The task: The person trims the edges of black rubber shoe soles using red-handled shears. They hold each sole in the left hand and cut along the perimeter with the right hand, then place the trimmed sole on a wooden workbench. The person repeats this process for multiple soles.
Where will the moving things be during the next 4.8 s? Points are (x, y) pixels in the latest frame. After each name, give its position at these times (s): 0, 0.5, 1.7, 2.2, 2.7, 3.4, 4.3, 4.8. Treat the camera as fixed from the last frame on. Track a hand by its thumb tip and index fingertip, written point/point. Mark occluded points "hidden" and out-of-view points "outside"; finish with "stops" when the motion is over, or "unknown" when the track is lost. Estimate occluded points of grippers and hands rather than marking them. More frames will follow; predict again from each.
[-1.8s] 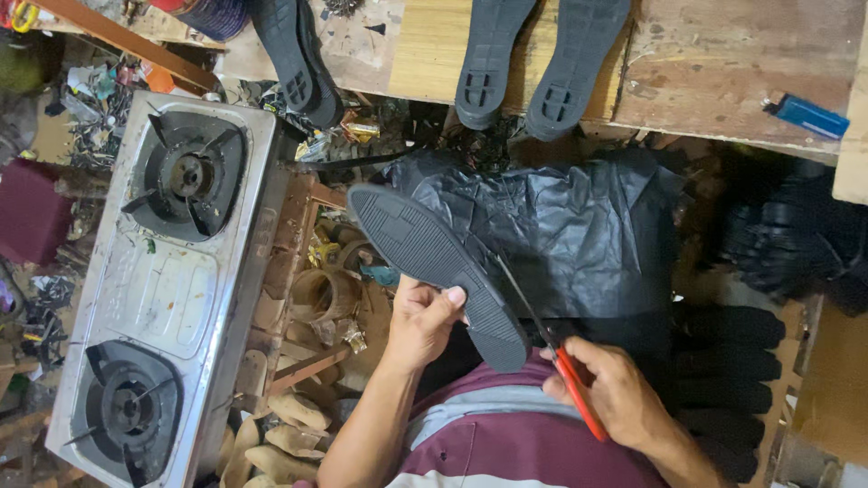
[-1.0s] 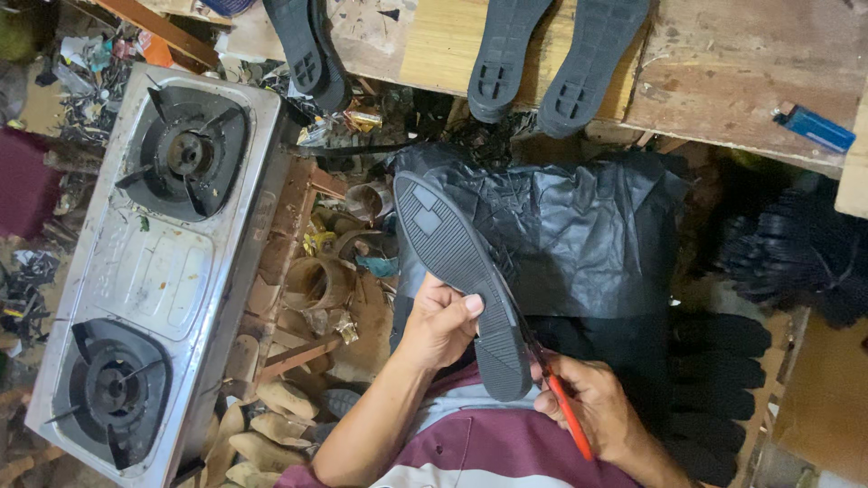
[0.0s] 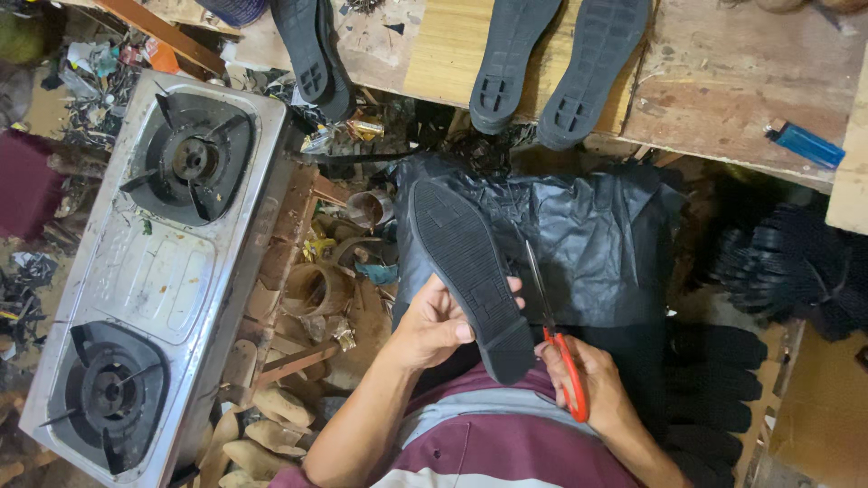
red-handled shears: (549, 329) (541, 320) (534, 312) (542, 314) (537, 311) (540, 340) (549, 343) (543, 348)
black rubber shoe sole: (473, 275) (465, 262) (595, 35) (595, 55) stops
black rubber shoe sole: (297, 34) (297, 34) (297, 34) (297, 34) (295, 19) (424, 229) (479, 272) (471, 283)
left hand: (471, 332)/(487, 262) (473, 326)/(480, 253) (593, 138)/(587, 76) (440, 58)/(411, 11) (300, 19)/(291, 18) (444, 266)/(435, 231) (481, 307)/(478, 255) (461, 293)/(450, 245)
right hand: (545, 349)/(539, 357) (539, 342)/(533, 355) (525, 330)/(529, 347) (529, 331)/(533, 348) (527, 327)/(533, 344) (527, 378)/(539, 354) (526, 373)/(543, 356) (518, 384)/(555, 352)

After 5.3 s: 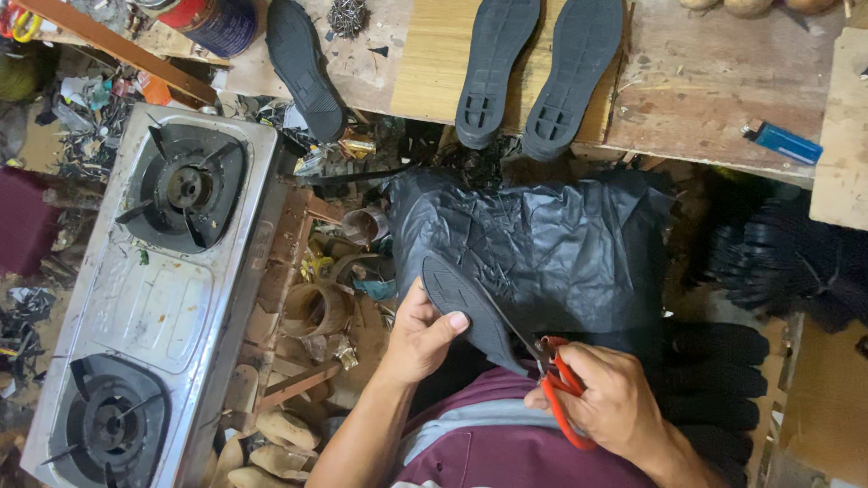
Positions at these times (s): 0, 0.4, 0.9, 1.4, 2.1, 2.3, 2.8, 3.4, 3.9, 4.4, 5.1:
red-handled shears: (541, 359) (539, 361) (538, 363) (539, 357) (540, 357) (546, 357) (556, 351) (646, 282) (553, 345) (552, 361) (554, 363)
black rubber shoe sole: (471, 312) (470, 317) (473, 319) (477, 322) (475, 325) (476, 324) (485, 328) (551, 311) (424, 272) (418, 276) (466, 292)
left hand: (461, 320)/(456, 277) (463, 324)/(461, 282) (464, 327)/(462, 287) (465, 327)/(471, 290) (463, 327)/(471, 289) (464, 327)/(472, 295) (474, 336)/(483, 301) (506, 401)/(548, 386) (440, 292)/(445, 266) (430, 302)/(429, 264) (432, 288)/(443, 245)
right hand: (523, 402)/(557, 370) (522, 409)/(560, 376) (522, 410)/(564, 385) (524, 407)/(556, 372) (525, 406)/(570, 385) (526, 401)/(567, 374) (540, 391)/(567, 369) (580, 323)/(592, 296) (536, 385)/(546, 349) (538, 411)/(564, 368) (539, 388)/(549, 366)

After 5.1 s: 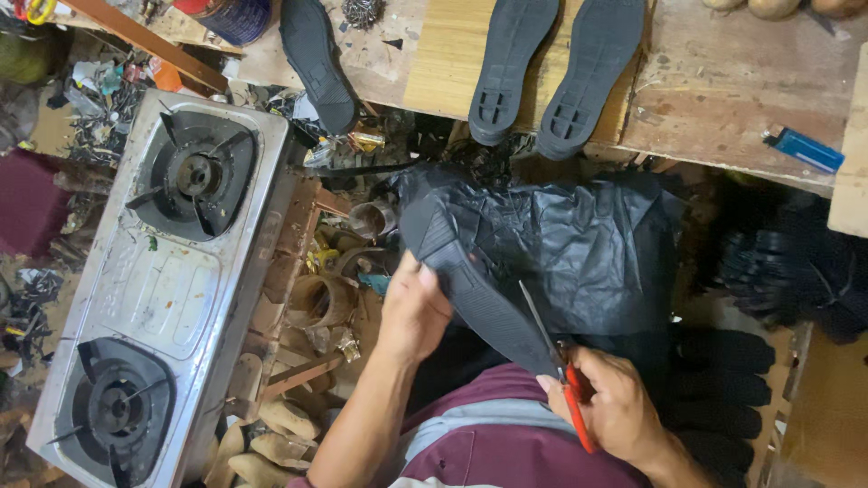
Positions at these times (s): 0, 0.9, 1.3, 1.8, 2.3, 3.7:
red-handled shears: (559, 363) (551, 351) (569, 330) (550, 327) (545, 323) (542, 327)
black rubber shoe sole: (473, 289) (467, 310) (464, 275) (525, 29) (519, 37) (515, 42)
left hand: (439, 284)/(452, 241) (453, 324)/(458, 274) (447, 275)/(452, 236) (479, 98)/(485, 70) (517, 125)/(514, 90) (444, 101)/(434, 88)
right hand: (542, 388)/(554, 367) (536, 406)/(571, 366) (559, 359)/(574, 354) (540, 352)/(561, 349) (533, 349)/(556, 337) (535, 349)/(559, 334)

